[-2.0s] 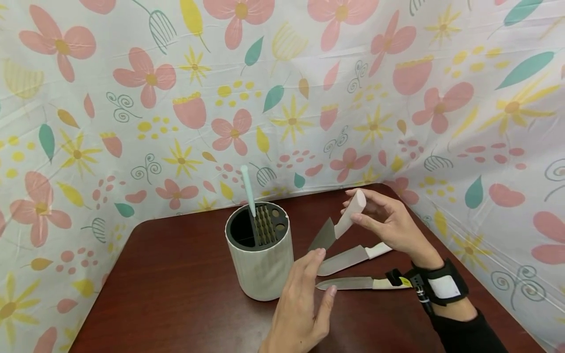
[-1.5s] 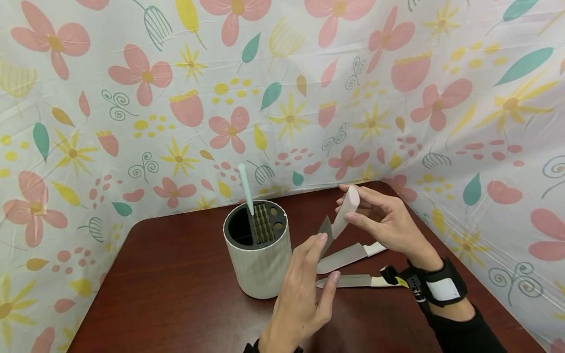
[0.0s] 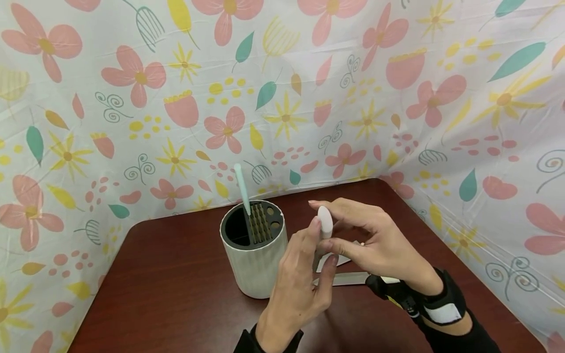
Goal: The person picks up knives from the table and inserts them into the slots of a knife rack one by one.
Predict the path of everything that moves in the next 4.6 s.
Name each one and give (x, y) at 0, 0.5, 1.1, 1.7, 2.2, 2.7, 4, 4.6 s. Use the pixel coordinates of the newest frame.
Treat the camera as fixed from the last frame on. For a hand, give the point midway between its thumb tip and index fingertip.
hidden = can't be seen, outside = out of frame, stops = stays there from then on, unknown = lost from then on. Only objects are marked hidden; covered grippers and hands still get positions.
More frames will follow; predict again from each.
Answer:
knife with pale pink handle: (323, 238) (323, 249) (315, 267) (301, 266) (290, 262) (279, 261) (230, 242) (229, 221)
left hand: (335, 239) (335, 249) (330, 251) (313, 249) (299, 246) (288, 252) (232, 239) (235, 212)
right hand: (327, 230) (325, 241) (324, 223) (307, 197) (287, 199) (276, 201) (273, 205) (273, 206)

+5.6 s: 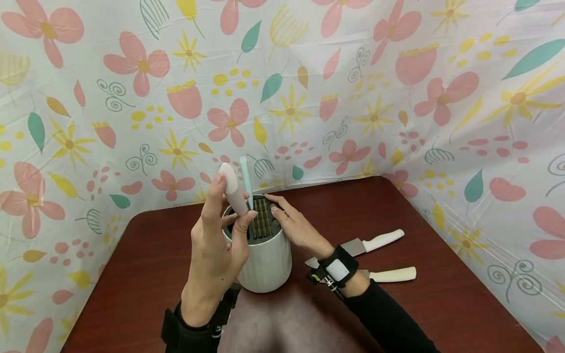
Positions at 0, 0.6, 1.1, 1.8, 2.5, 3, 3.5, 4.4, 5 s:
left hand: (248, 195) (249, 193) (247, 192) (244, 194) (249, 193) (253, 195) (257, 198) (260, 196) (257, 189)

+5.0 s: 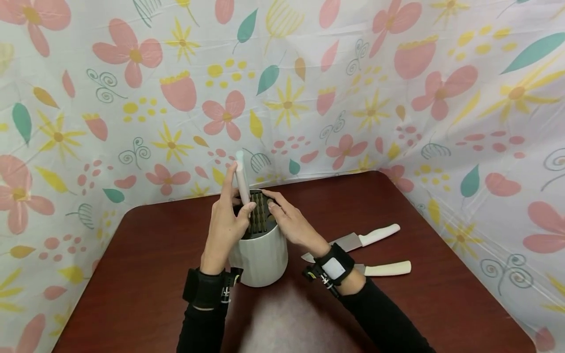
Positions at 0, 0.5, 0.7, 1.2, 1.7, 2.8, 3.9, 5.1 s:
left hand: (254, 184) (254, 185) (254, 188) (252, 189) (251, 189) (264, 197) (312, 289) (326, 300)
right hand: (273, 197) (274, 197) (274, 197) (273, 196) (274, 194) (314, 179) (341, 268) (355, 250)

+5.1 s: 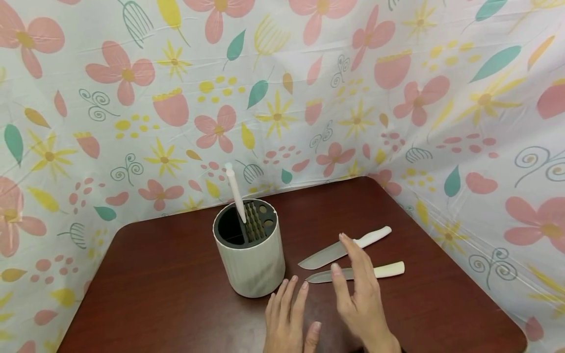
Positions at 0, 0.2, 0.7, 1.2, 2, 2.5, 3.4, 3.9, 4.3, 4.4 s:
broad knife with white handle and metal end cap: (340, 249) (340, 249) (340, 249) (340, 249) (344, 245) (345, 241) (348, 230) (348, 219) (350, 212) (349, 211)
left hand: (322, 302) (331, 308) (353, 321) (380, 344) outside (387, 352) (360, 324) (345, 303) (337, 287) (336, 282)
right hand: (347, 251) (362, 227) (383, 202) (392, 215) (388, 229) unknown

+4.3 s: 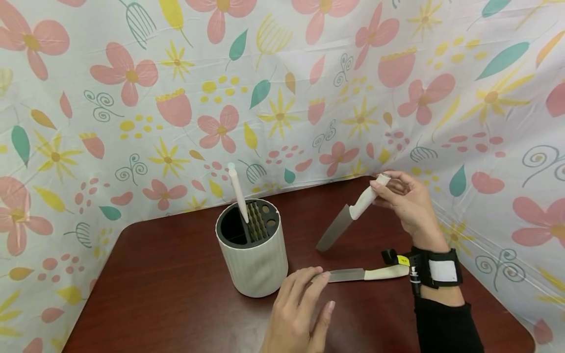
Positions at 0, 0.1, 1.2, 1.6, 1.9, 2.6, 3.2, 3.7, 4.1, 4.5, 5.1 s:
broad knife with white handle and metal end cap: (349, 214) (348, 213) (329, 239) (320, 256) (317, 260) (313, 270) (307, 284) (297, 279) (286, 266) (268, 250) (250, 231)
left hand: (340, 288) (338, 283) (333, 254) (331, 253) (329, 259) (327, 275) (318, 269) (306, 262) (294, 249) (273, 232) (250, 217)
right hand: (384, 181) (382, 179) (341, 211) (329, 233) (321, 247) (310, 267) (317, 236) (291, 195) (276, 194) (269, 199) (271, 202)

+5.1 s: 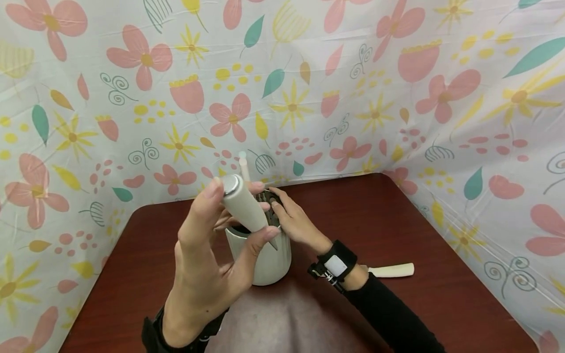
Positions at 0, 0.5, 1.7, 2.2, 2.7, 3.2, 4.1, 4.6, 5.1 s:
broad knife with white handle and metal end cap: (258, 224) (254, 202) (256, 176) (258, 175) (257, 170) (262, 173) (265, 180) (267, 184) (268, 188)
left hand: (259, 210) (256, 188) (261, 158) (263, 158) (264, 155) (269, 156) (272, 163) (275, 168) (277, 172)

